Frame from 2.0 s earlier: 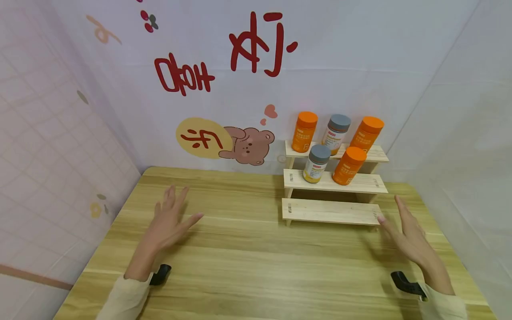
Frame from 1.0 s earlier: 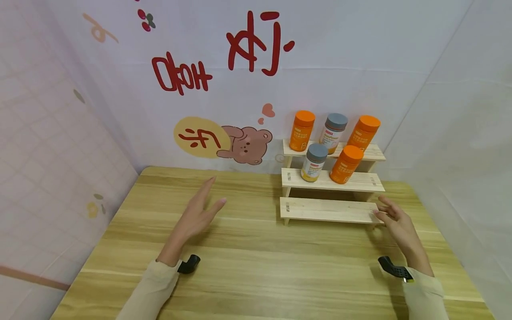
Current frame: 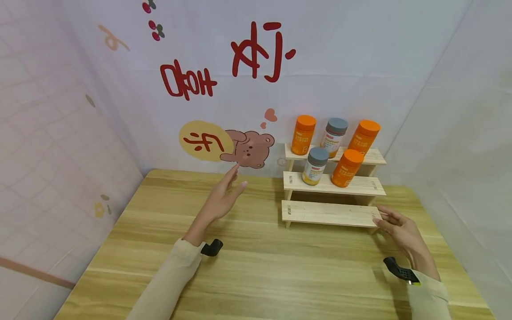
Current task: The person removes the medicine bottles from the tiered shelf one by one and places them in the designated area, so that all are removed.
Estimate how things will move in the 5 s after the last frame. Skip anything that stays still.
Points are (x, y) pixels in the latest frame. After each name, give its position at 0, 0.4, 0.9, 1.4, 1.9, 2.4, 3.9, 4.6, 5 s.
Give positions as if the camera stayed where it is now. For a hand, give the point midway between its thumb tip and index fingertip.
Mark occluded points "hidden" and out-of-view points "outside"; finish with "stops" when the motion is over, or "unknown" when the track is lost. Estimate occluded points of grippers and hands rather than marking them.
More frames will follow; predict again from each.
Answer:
orange medicine bottle: (303, 135) (303, 135) (303, 135) (303, 135) (303, 135) (303, 135) (291, 134) (280, 140) (269, 144)
left hand: (242, 173) (253, 161) (263, 156) (275, 145) (284, 138) (293, 133) (294, 129) (282, 136) (270, 141)

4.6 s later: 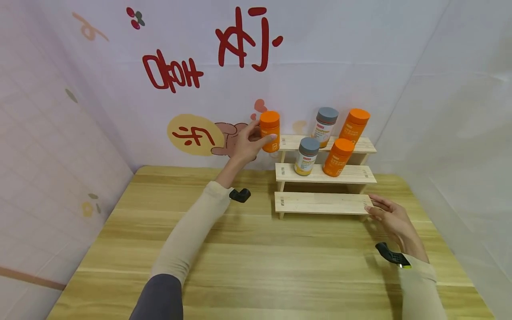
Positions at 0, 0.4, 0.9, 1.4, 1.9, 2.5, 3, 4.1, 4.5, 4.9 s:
orange medicine bottle: (270, 132) (259, 137) (245, 145) (246, 160) (245, 167) stops
left hand: (272, 128) (260, 134) (245, 143) (245, 158) (244, 165) (244, 170) (242, 155) (254, 128) (270, 124) (289, 120)

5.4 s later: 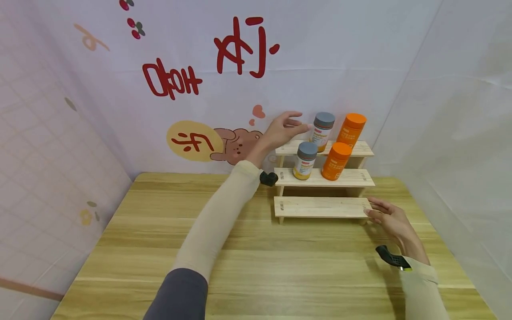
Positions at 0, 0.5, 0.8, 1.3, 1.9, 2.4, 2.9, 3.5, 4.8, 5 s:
white bottle with gray cap: (322, 132) (322, 132) (322, 132) (320, 131) (304, 130) (289, 129) (275, 131) (254, 137) (218, 165) (219, 169)
left hand: (307, 119) (322, 120) (326, 122) (324, 122) (309, 120) (291, 119) (277, 122) (255, 130) (215, 156) (216, 161)

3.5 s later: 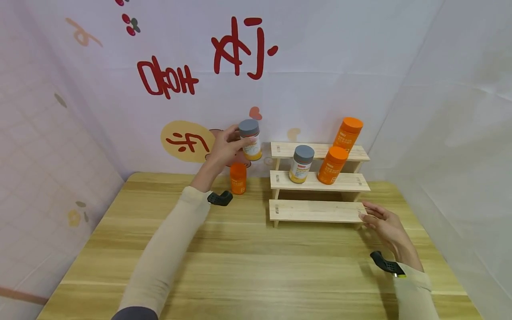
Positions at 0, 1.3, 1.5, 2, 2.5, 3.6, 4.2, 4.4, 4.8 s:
white bottle with gray cap: (251, 140) (213, 166) (214, 171) (215, 178) stops
left hand: (251, 132) (211, 158) (211, 162) (213, 171) (214, 172) (205, 162) (213, 150) (216, 147) (233, 137)

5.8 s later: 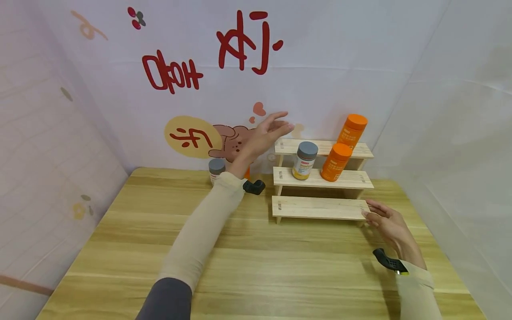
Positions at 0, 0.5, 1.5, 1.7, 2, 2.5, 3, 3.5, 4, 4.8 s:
orange medicine bottle: (352, 132) (352, 132) (352, 132) (352, 132) (352, 132) (350, 132) (347, 129) (345, 121) (338, 114) (314, 114)
left hand: (289, 119) (309, 112) (347, 115) (351, 116) (357, 119) (359, 122) (357, 117) (355, 108) (345, 100) (320, 101)

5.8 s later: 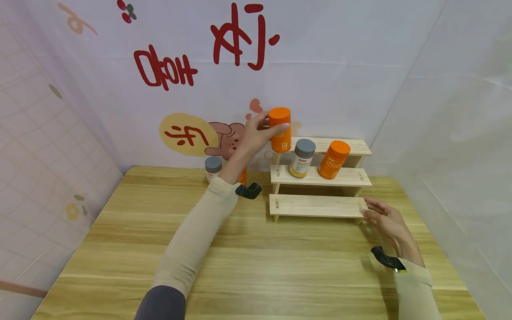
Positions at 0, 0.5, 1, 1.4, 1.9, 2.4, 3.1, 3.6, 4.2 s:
orange medicine bottle: (280, 130) (266, 141) (254, 156) (249, 167) (246, 172) (240, 183) (238, 190) stops
left hand: (284, 118) (270, 131) (256, 147) (252, 158) (248, 165) (241, 176) (240, 185) (238, 185) (230, 171)

